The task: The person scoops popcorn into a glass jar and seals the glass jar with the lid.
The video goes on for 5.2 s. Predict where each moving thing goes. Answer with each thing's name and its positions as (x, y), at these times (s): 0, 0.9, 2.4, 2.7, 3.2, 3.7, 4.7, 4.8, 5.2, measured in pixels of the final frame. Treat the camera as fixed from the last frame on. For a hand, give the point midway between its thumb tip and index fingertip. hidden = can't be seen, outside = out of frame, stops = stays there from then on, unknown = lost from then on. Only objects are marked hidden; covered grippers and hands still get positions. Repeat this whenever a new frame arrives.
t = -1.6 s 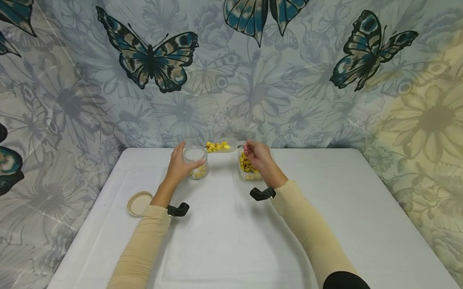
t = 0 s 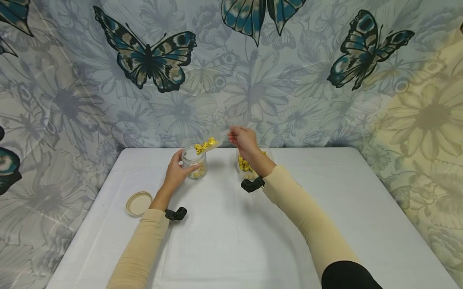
clear plastic scoop: (214, 140) (211, 140) (215, 139) (217, 138) (222, 136) (227, 133) (247, 130) (248, 130) (258, 129)
left hand: (197, 157) (197, 157) (197, 157) (197, 157) (196, 156) (196, 152) (208, 141) (212, 141) (228, 143)
right hand: (236, 127) (230, 120) (236, 123) (240, 124) (246, 122) (253, 120) (273, 118) (275, 118) (285, 118)

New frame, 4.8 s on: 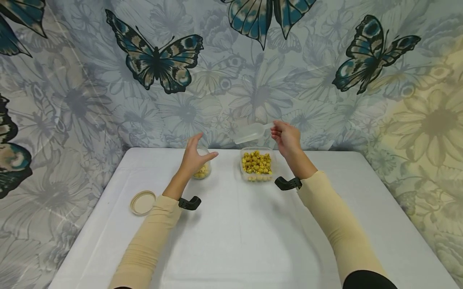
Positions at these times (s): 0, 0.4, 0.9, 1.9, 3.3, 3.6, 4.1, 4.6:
clear plastic scoop: (252, 132) (262, 131) (273, 135) (275, 144) (264, 161) stops
left hand: (216, 142) (232, 145) (245, 152) (253, 164) (253, 164) unknown
right hand: (280, 120) (289, 121) (297, 125) (295, 131) (285, 159) stops

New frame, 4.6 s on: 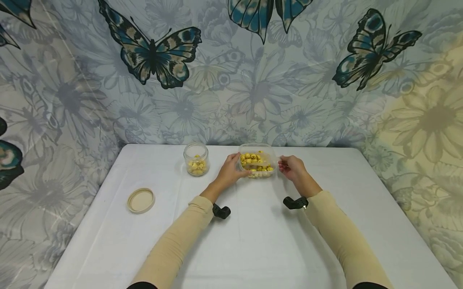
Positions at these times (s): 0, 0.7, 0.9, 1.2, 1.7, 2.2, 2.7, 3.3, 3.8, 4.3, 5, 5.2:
clear plastic scoop: (262, 159) (261, 158) (260, 158) (260, 158) (262, 158) (262, 158) (262, 159) (262, 159) (262, 158) (262, 154) (259, 149) (258, 147)
right hand: (287, 157) (286, 155) (284, 154) (285, 155) (288, 155) (289, 156) (289, 156) (289, 156) (289, 154) (290, 151) (288, 147) (287, 144)

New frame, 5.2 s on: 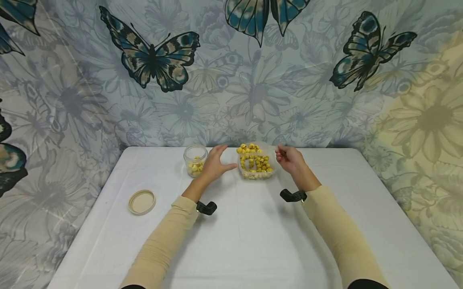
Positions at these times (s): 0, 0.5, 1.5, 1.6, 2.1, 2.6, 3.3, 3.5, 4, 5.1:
clear plastic scoop: (257, 149) (252, 142) (234, 140) (231, 141) (223, 144) (221, 145) (214, 141) (213, 141) (215, 140) (217, 139)
left hand: (238, 154) (232, 146) (211, 144) (209, 145) (199, 151) (200, 155) stops
right hand: (286, 145) (282, 138) (262, 135) (259, 136) (250, 138) (248, 137) (235, 123) (234, 122) (237, 123) (238, 123)

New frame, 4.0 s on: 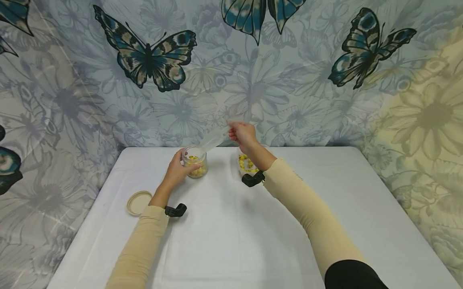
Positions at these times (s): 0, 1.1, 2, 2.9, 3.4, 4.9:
clear plastic scoop: (213, 140) (215, 138) (223, 133) (238, 132) (245, 134) (272, 142)
left hand: (199, 156) (198, 156) (195, 154) (202, 145) (212, 146) (239, 154)
right hand: (235, 122) (236, 123) (250, 117) (264, 118) (271, 120) (297, 129)

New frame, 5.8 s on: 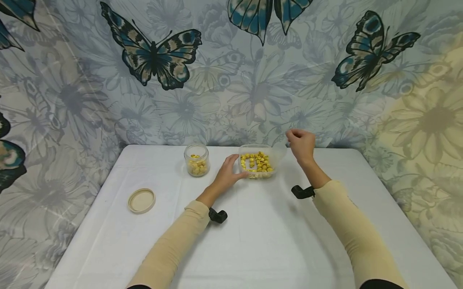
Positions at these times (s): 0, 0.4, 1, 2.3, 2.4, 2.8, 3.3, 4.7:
clear plastic scoop: (279, 152) (273, 156) (268, 161) (262, 162) stops
right hand: (294, 131) (285, 137) (289, 150) (284, 155) (285, 157) stops

